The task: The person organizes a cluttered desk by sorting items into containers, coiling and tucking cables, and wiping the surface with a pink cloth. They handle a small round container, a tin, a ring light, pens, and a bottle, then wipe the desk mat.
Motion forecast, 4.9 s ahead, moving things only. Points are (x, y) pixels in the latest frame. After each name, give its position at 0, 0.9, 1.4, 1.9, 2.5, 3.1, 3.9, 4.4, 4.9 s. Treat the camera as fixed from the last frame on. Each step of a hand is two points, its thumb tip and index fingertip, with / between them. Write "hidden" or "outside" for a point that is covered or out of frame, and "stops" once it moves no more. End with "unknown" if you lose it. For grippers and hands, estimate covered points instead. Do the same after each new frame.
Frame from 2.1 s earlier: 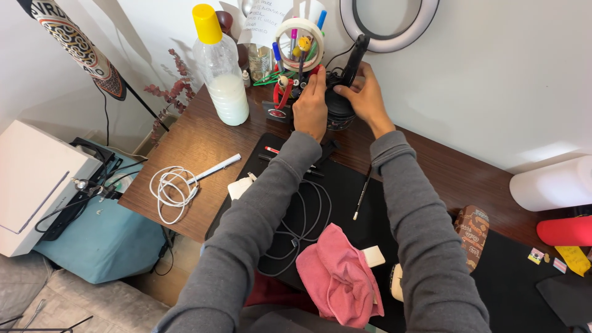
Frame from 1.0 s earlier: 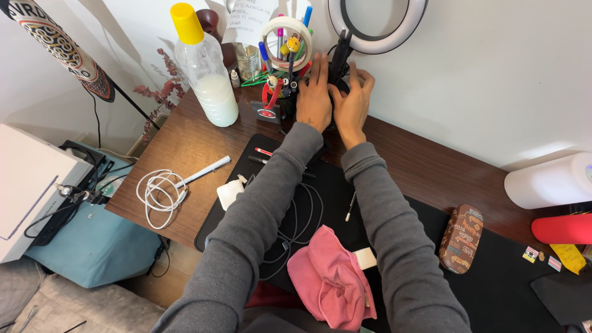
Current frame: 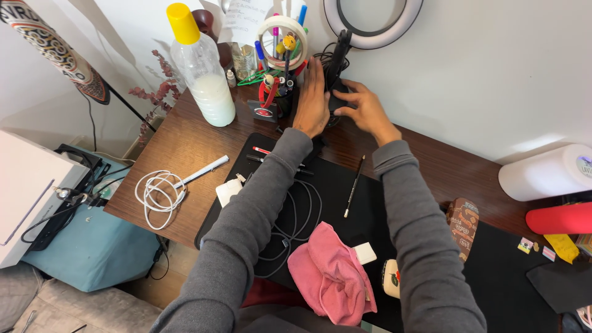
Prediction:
black desk organizer full of stationery: (278, 76) (278, 76) (292, 75) (303, 79) (309, 80) (280, 85) (261, 76) (262, 78) (286, 72)
left hand: (326, 93)/(317, 61) (288, 136)/(264, 102) (303, 102)/(271, 76) (278, 105)/(265, 76) (294, 103)/(295, 79) (290, 100)/(271, 74) (276, 88)/(242, 72) (270, 82)/(247, 66) (293, 90)/(271, 57)
right hand: (334, 112)/(331, 91) (315, 140)/(318, 122) (315, 157)/(313, 141) (312, 104)/(315, 81) (295, 106)/(314, 78) (283, 120)/(300, 81) (279, 92)/(272, 73) (287, 100)/(278, 90) (296, 109)/(290, 102)

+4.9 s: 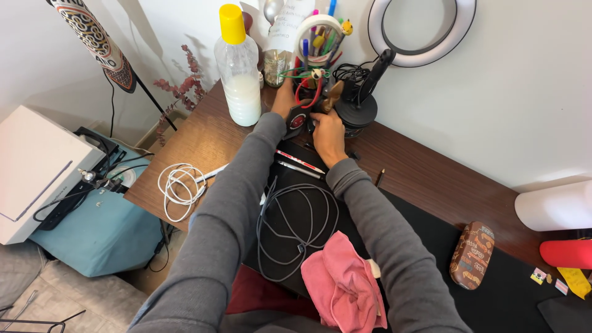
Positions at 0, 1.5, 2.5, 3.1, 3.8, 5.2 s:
black phone holder clamp: (335, 169) (335, 169) (351, 159) (348, 157) (380, 170) (338, 39)
left hand: (314, 101)/(297, 67) (301, 110)/(301, 96) (286, 143)/(282, 133) (258, 261)/(259, 257) (289, 281)/(290, 279) (273, 277)/(271, 275)
right hand: (317, 120)/(311, 113) (331, 139)/(327, 130) (358, 161)/(360, 149) (353, 168)/(342, 135) (375, 155)/(380, 137) (357, 24)/(354, 21)

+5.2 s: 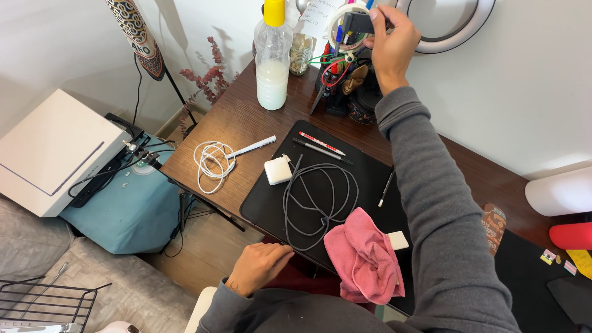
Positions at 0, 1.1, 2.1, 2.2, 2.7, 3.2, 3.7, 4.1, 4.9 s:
black phone holder clamp: (359, 23) (343, 20) (341, 21) (337, 28) (304, 123) (304, 116) (361, 151) (391, 98) (376, 100)
left hand: (291, 254)/(288, 252) (356, 67)/(340, 52) (344, 74)/(336, 49) (346, 74)/(335, 49) (317, 94)/(322, 66) (294, 124)/(297, 111) (352, 170)/(363, 152) (385, 111)/(388, 91) (366, 109)/(370, 90)
right hand: (375, 12)/(371, 10) (368, 25)/(363, 26) (357, 35)/(359, 18) (358, 40)/(359, 5) (364, 55)/(357, 53) (376, 107)/(371, 100) (364, 160)/(366, 114) (391, 112)/(395, 88) (372, 127)/(394, 93)

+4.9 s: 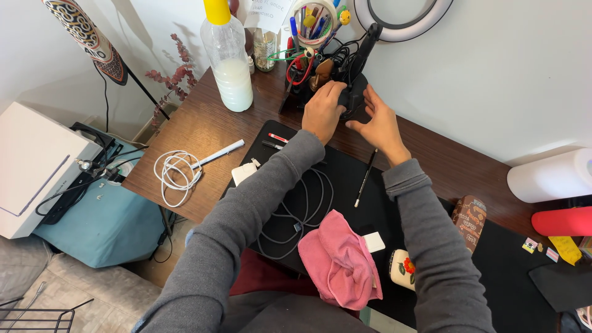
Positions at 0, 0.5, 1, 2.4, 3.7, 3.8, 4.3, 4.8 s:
black phone holder clamp: (351, 96) (351, 92) (378, 112) (321, 67) (341, 55) stops
clear bottle with yellow cap: (228, 57) (228, 57) (228, 57) (228, 57) (228, 57) (228, 57) (181, 69) (193, 71)
left hand: (342, 105)/(344, 85) (343, 98)/(343, 88) (374, 117)/(378, 102) (301, 74)/(309, 47) (269, 86)/(208, 50) (272, 68)/(210, 35) (216, 60)/(177, 48) (228, 70)/(190, 50)
right hand: (348, 125)/(369, 87) (354, 100)/(357, 87) (367, 120)/(378, 93) (305, 80)/(319, 56) (284, 152)/(282, 140) (282, 157)/(281, 144) (278, 139)/(279, 128) (332, 162)/(328, 136)

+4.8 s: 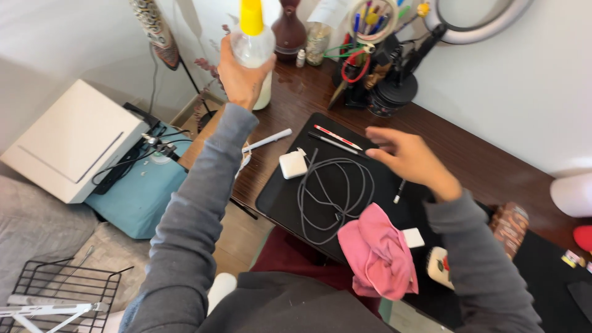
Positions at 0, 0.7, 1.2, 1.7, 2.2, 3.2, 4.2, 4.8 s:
clear bottle with yellow cap: (253, 54) (526, 140) (528, 147) stops
bunch of pens and a pencil: (338, 142) (338, 142) (338, 142) (358, 142) (417, 174) outside (376, 0) (367, 7)
pink cloth: (377, 253) (377, 253) (377, 253) (389, 275) (438, 294) (381, 239) stops
left hand: (275, 57)/(242, 36) (410, 180)/(401, 152) (381, 192)/(374, 175) (343, 134)/(344, 132) (402, 171)/(400, 165) (364, 14)/outside (328, 72)/(331, 37) (326, 72)/(331, 41)
right hand: (368, 153)/(366, 128) (481, 136)/(531, 133) (435, 226)/(447, 208) (397, 278)/(394, 270) (451, 305)/(458, 296) outside (371, 11)/(388, 19) outside

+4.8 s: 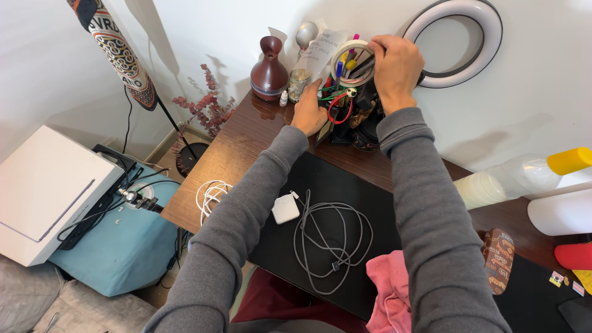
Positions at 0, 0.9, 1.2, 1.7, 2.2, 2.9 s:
pink cloth: (389, 290) (404, 299) (407, 274) (390, 203) (297, 165) (250, 188)
large white square power adapter: (286, 208) (295, 201) (320, 213) (383, 241) stops
gray braided cable: (332, 243) (332, 243) (361, 256) (422, 255) stops
white stylus with coiled white cable: (213, 197) (213, 197) (213, 197) (213, 197) (224, 191) (153, 232)
left hand: (318, 109)/(321, 79) (325, 226)/(315, 203) (328, 227)/(332, 211) (330, 228)/(325, 200) (242, 187)/(233, 186) (165, 237)/(171, 245)
right hand: (375, 39)/(373, 43) (377, 272)/(376, 259) (414, 232)/(411, 231) (380, 187)/(393, 167) (289, 173)/(291, 151) (248, 203)/(243, 182)

